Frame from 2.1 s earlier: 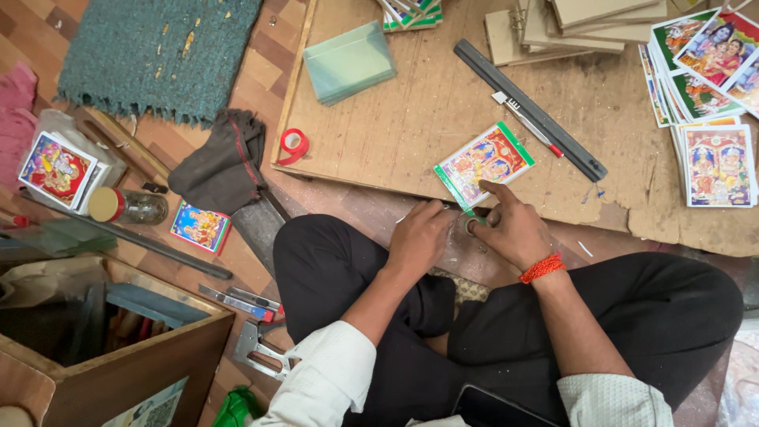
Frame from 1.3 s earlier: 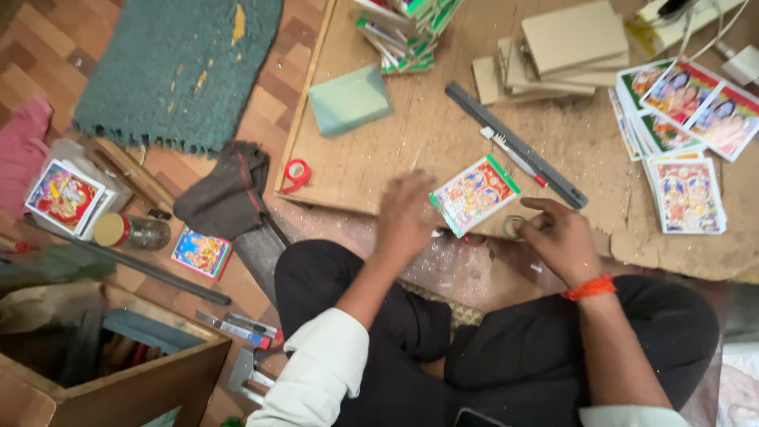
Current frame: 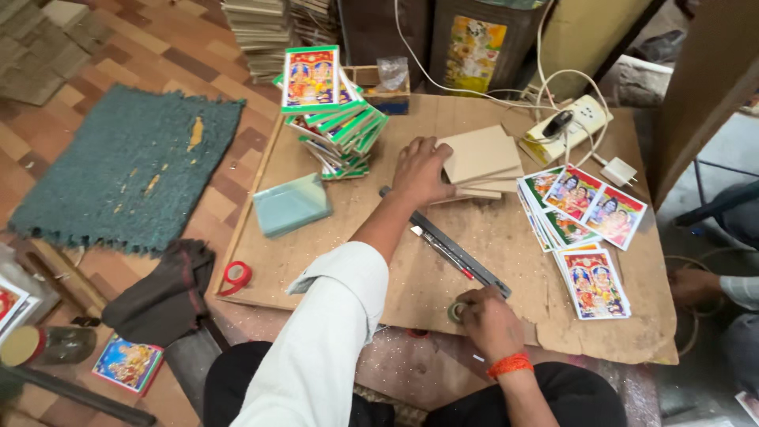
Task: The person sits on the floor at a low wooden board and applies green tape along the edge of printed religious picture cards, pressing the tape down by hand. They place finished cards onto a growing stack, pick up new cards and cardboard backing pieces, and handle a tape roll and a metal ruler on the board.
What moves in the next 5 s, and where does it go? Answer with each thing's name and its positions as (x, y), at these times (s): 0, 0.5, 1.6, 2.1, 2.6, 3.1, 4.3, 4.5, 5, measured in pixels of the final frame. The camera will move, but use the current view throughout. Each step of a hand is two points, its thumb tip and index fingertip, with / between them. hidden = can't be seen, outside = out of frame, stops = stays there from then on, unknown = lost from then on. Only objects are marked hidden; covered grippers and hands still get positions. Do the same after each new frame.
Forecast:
cardboard backing piece: (465, 187) (407, 281) (394, 307) (392, 305) (384, 302) (386, 299) (395, 298) stops
picture card of two deities: (594, 283) (594, 283) (493, 281) (458, 287) (423, 293) (389, 298) (397, 298) stops
left hand: (454, 193)/(449, 149) (385, 319)/(373, 283) (355, 314)/(348, 314) (355, 306)/(344, 306) (338, 295)/(331, 291) (368, 310)/(355, 283) (373, 312)/(360, 283) stops
right hand: (467, 308)/(461, 299) (492, 310)/(496, 288) (526, 287)/(533, 283) (548, 282)/(557, 277) (471, 286)/(468, 281) (410, 332)/(398, 319) (427, 294)/(441, 288) (427, 294)/(441, 287) (430, 308)/(437, 288)

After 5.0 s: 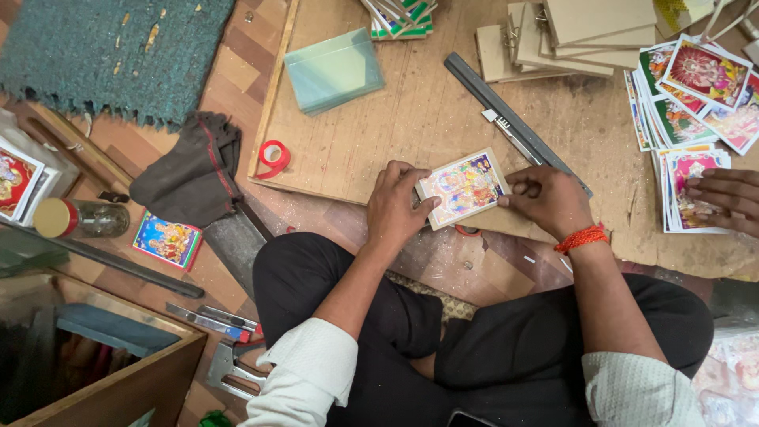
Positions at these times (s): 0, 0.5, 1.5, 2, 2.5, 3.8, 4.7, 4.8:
green tape roll: hidden hidden (481, 230) (463, 242) (451, 259) (446, 251) (451, 255) (456, 256)
left hand: (438, 202)/(427, 174) (437, 203)/(426, 170) (461, 250)/(463, 233) (456, 251)/(457, 230) (415, 200)/(412, 199) (415, 184)/(407, 167) (426, 201)/(421, 179) (419, 181)/(420, 173)
right hand: (501, 204)/(511, 182) (501, 202)/(512, 181) (495, 230)/(496, 217) (466, 250)/(474, 239) (443, 260)/(449, 249) (439, 255)/(438, 236) (447, 264)/(443, 237) (452, 264)/(448, 237)

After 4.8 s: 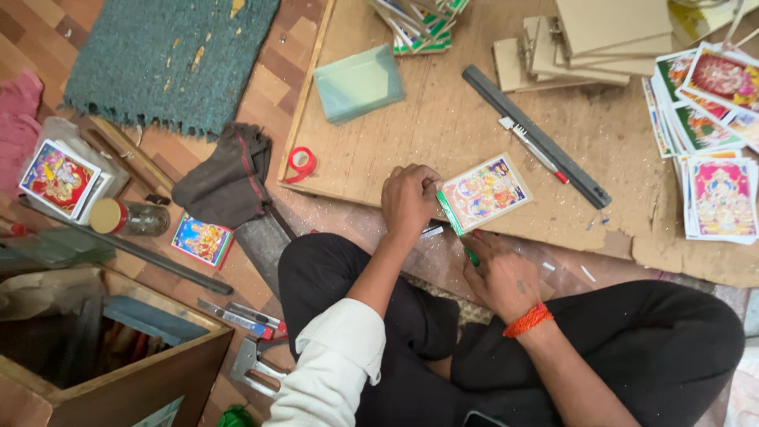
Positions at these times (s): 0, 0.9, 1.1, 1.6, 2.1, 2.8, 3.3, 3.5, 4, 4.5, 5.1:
cardboard backing piece: (484, 193) (490, 195) (490, 195) (490, 196) (491, 197) (495, 210) (499, 195) stops
picture card of two deities: (484, 193) (491, 194) (491, 194) (492, 195) (492, 197) (496, 209) (499, 195) stops
green tape roll: (472, 256) (478, 257) (476, 257) (485, 253) (534, 214) (544, 221) (515, 222) (505, 222) (491, 231) (491, 257) (487, 256)
metal scissors: (432, 231) (458, 228) (457, 228) (447, 230) (436, 235) stops
left hand: (436, 185)/(438, 178) (446, 244)/(458, 235) (445, 244)/(459, 236) (440, 257)/(452, 239) (436, 211)/(436, 186) (455, 232)/(452, 204) (469, 177)/(468, 151) (474, 206)/(477, 192) (470, 227)/(471, 223) (447, 193)/(443, 189) (448, 191)/(442, 190)
right hand: (468, 264)/(465, 239) (473, 260)/(489, 213) (475, 258)/(490, 212) (489, 250)/(488, 215) (542, 218)/(540, 199) (546, 223)/(543, 213) (508, 239)/(502, 215) (510, 224)/(509, 214) (487, 238)/(496, 222) (482, 261)/(487, 248) (478, 261)/(480, 242)

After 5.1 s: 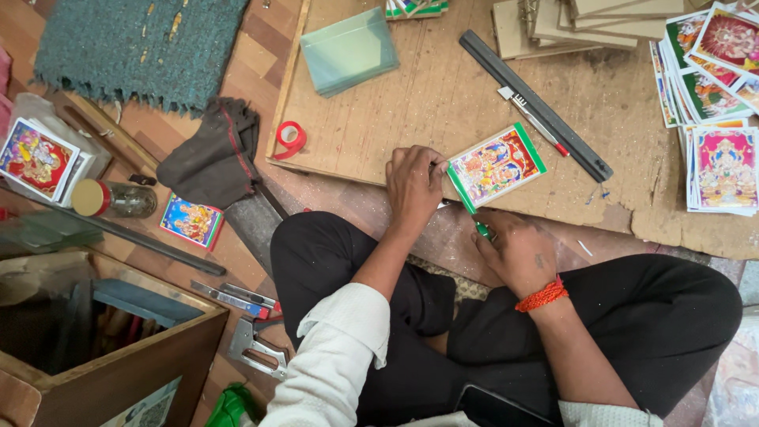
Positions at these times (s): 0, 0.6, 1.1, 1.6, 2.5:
left hand: (444, 165)/(438, 164) (443, 166)/(440, 160) (461, 187)/(445, 165) (469, 207)/(452, 161) (406, 142)/(407, 133)
right hand: (475, 237)/(477, 217) (474, 234)/(475, 216) (479, 235)/(474, 217) (482, 239)/(474, 215) (494, 240)/(484, 221)

